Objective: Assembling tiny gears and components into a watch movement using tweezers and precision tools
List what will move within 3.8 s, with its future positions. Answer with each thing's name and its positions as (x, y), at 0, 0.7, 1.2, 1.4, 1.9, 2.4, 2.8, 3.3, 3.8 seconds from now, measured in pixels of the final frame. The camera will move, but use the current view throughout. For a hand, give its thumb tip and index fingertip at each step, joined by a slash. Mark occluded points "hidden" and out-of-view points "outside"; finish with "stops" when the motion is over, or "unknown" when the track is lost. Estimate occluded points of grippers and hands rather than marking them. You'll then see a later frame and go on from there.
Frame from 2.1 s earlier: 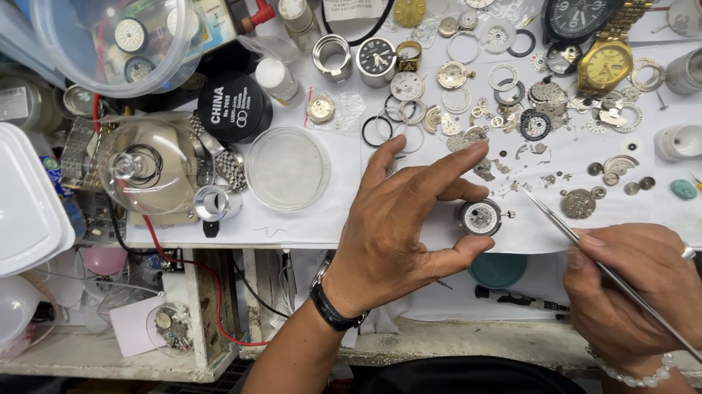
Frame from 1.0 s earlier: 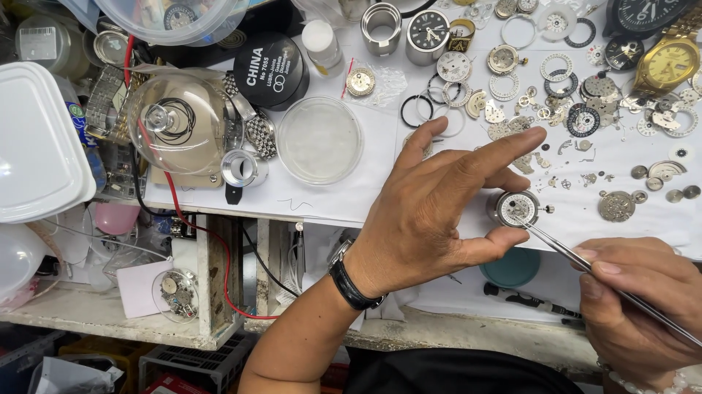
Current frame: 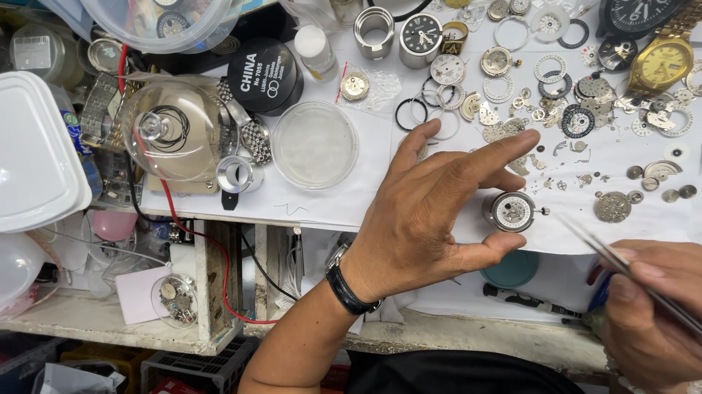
metal tweezers: (641, 280) (632, 282) (643, 281) (644, 273) (620, 290) (614, 288) (613, 288) (613, 289) (654, 331)
left hand: (525, 235)/(519, 145) (539, 230)/(534, 137) (544, 244)/(530, 138) (529, 230)/(523, 140) (523, 234)/(518, 144) (522, 233)/(518, 145) (521, 234)/(518, 146) (524, 235)/(519, 146) (557, 262)/(547, 157)
right hand: (625, 269)/(637, 270) (591, 247)/(601, 236) (609, 254)/(621, 248) (623, 270)/(635, 267) (588, 269)/(602, 258) (579, 265)/(592, 259) (580, 265)/(593, 262) (581, 264)/(596, 263) (595, 296)/(628, 284)

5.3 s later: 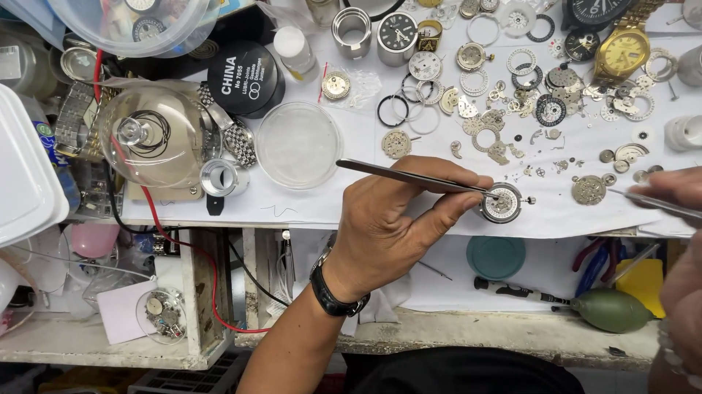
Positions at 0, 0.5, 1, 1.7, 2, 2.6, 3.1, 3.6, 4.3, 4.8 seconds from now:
precision screwdriver with purple band: (664, 205) (594, 195) (570, 200) (568, 200) (562, 202) (553, 199) (554, 199) (553, 198) (574, 200) (564, 212)
left hand: (476, 199)/(474, 178) (471, 206)/(470, 182) (469, 205)/(468, 182) (467, 204)/(465, 184) (468, 205)/(466, 185) (464, 207)/(463, 184) stops
right hand: outside/(668, 184) (575, 203)/(663, 153) (559, 211)/(629, 171) (555, 206)/(616, 169) (547, 202)/(602, 177) (564, 201)/(598, 170) (553, 194)/(591, 179) (561, 200)/(583, 175) (576, 201)/(588, 178) (562, 213)/(616, 184)

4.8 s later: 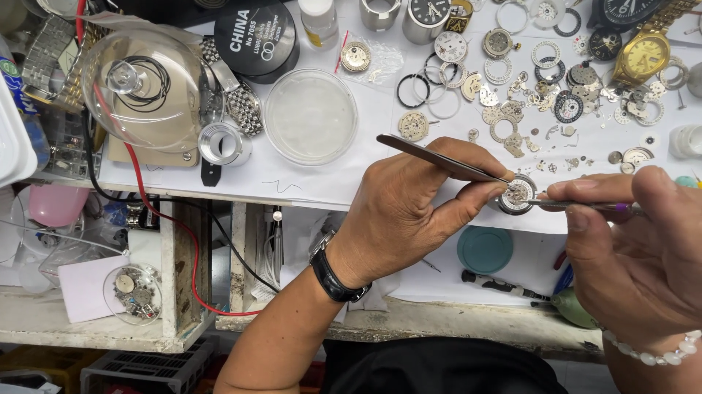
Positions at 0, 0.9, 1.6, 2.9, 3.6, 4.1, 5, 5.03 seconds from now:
metal tweezers: (446, 162) (447, 162) (448, 162) (446, 160) (447, 159) (433, 159) (440, 163) (439, 163)
precision screwdriver with purple band: (587, 205) (582, 207) (573, 206) (577, 209) (600, 213) (610, 184) (599, 186) (598, 186)
right hand: (583, 206)/(660, 176) (577, 206)/(640, 180) (574, 211)/(616, 184) (572, 206)/(604, 198) (613, 217)/(683, 192) (622, 184)/outside (611, 191)/(694, 159) (610, 191)/(693, 159)

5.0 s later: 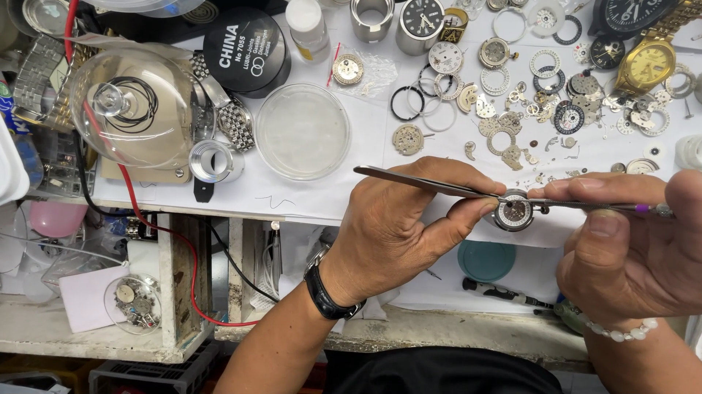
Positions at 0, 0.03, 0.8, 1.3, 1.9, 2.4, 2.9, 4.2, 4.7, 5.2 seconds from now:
metal tweezers: (431, 185) (431, 185) (431, 186) (426, 184) (427, 161) (436, 153) (423, 162) (421, 167) stops
precision screwdriver with purple band: (598, 206) (597, 206) (598, 207) (594, 213) (593, 215) (585, 217) (586, 215) (587, 215) (579, 215) (571, 214)
left hand: (488, 204)/(489, 183) (488, 204)/(490, 183) (491, 206)/(493, 185) (485, 202)/(485, 182) (480, 200)/(483, 177) (473, 198)/(480, 183) (469, 198)/(478, 180) (472, 206)/(487, 185) stops
right hand: (612, 209)/(696, 184) (611, 209)/(696, 184) (612, 209)/(692, 184) (605, 211)/(690, 198) (605, 213)/(686, 200) (580, 214)/(675, 205) (583, 207)/(680, 206) (581, 205)/(675, 205) (565, 212)/(648, 202) (580, 211)/(640, 211)

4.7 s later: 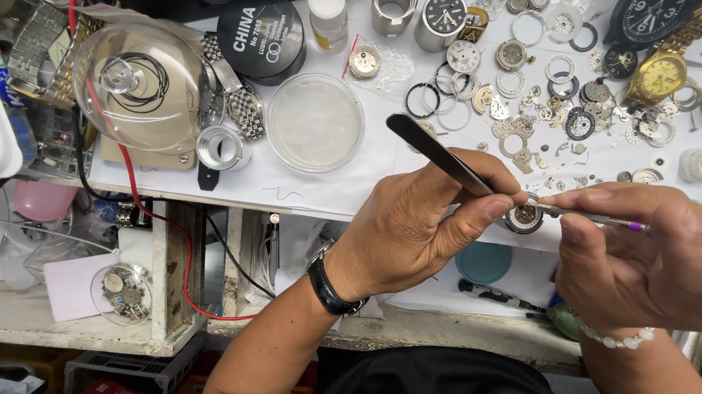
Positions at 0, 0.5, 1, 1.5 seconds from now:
right hand: (580, 215)/(672, 207) (596, 215)/(667, 216) stops

